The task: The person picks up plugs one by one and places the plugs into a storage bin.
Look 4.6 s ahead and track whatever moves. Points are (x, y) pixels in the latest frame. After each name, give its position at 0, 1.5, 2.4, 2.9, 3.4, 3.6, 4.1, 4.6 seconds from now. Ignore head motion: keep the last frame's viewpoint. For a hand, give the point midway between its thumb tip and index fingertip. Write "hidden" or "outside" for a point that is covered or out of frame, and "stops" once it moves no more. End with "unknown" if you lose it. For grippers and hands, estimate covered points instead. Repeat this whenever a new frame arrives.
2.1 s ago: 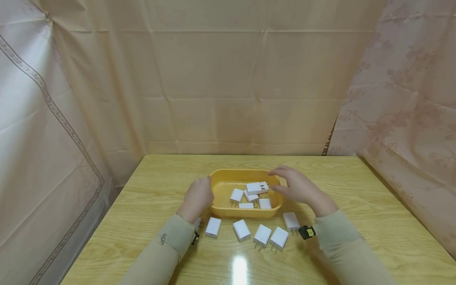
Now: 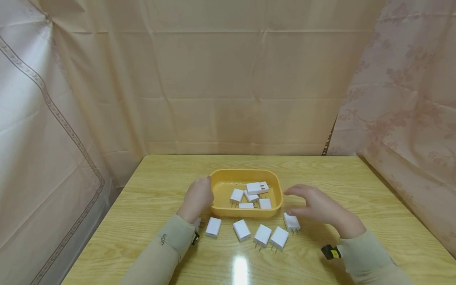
white charger plug: (291, 222) (291, 221) (292, 221) (295, 217) (300, 207) (303, 204) (302, 202) (296, 197)
right hand: (286, 202) (287, 220) (287, 220) (290, 216) (297, 207) (299, 204) (299, 202) (292, 197)

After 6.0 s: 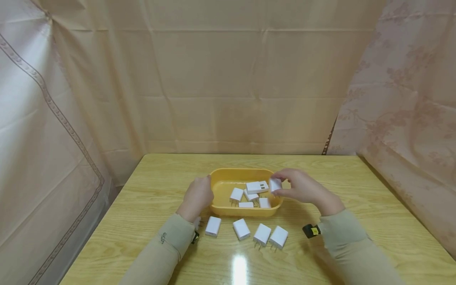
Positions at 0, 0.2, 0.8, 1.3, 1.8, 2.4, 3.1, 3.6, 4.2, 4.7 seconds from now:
white charger plug: (275, 185) (273, 185) (272, 187) (273, 189) (269, 193) stops
right hand: (272, 187) (270, 186) (269, 188) (270, 189) (272, 189) (277, 187) (286, 190) (294, 191) (296, 195) (295, 201)

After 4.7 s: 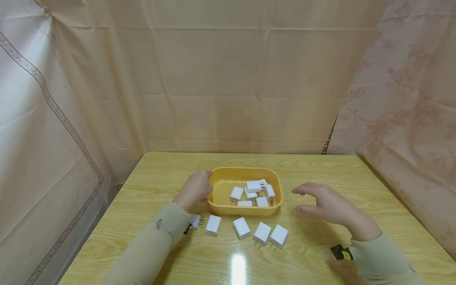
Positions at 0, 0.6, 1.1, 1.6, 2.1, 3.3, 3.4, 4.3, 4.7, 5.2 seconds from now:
white charger plug: (279, 235) (279, 235) (279, 235) (279, 235) (279, 235) (279, 235) (279, 235) (278, 235) (280, 234) (285, 227)
right hand: (295, 200) (291, 207) (287, 214) (284, 219) (282, 225) (277, 235) (277, 236) (278, 237) (280, 236) (285, 228)

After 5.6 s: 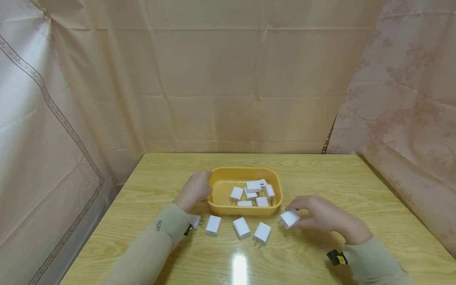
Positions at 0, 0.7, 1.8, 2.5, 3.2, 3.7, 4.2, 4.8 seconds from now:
white charger plug: (289, 219) (296, 206) (284, 193) (273, 187) (266, 189) (264, 189) (263, 190) (261, 197)
right hand: (290, 219) (295, 207) (284, 195) (274, 188) (267, 189) (265, 190) stops

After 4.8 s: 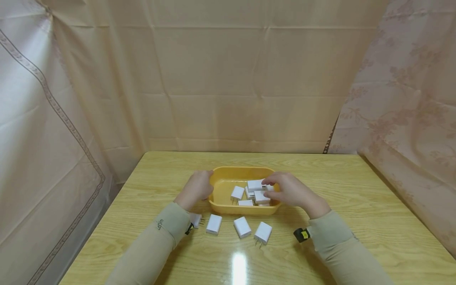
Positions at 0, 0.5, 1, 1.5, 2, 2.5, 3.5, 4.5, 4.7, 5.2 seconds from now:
right hand: (263, 189) (264, 189) (267, 188) (271, 190) (278, 191) (279, 194) (274, 206) (267, 224) (265, 229) (261, 234)

